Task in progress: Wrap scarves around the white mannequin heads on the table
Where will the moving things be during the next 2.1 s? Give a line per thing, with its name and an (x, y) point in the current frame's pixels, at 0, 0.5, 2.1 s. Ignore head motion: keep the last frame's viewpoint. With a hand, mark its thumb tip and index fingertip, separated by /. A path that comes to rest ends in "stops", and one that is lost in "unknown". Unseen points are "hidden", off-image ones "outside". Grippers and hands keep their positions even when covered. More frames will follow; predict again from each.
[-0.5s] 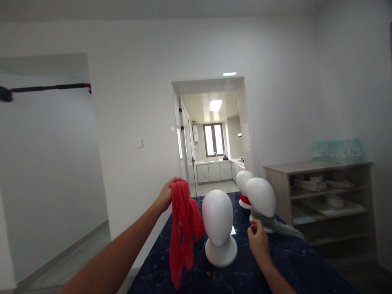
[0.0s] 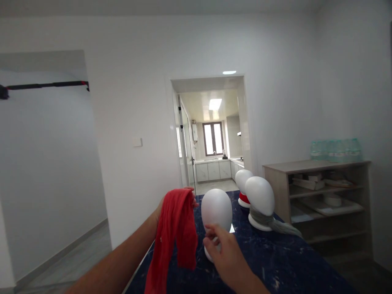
red scarf: (175, 225) (184, 237) (227, 257)
left hand: (183, 192)/(192, 190) (186, 204)/(194, 196) (222, 279)/(235, 263)
right hand: (206, 239)/(204, 228) (203, 288)/(200, 259) (231, 233)/(227, 237)

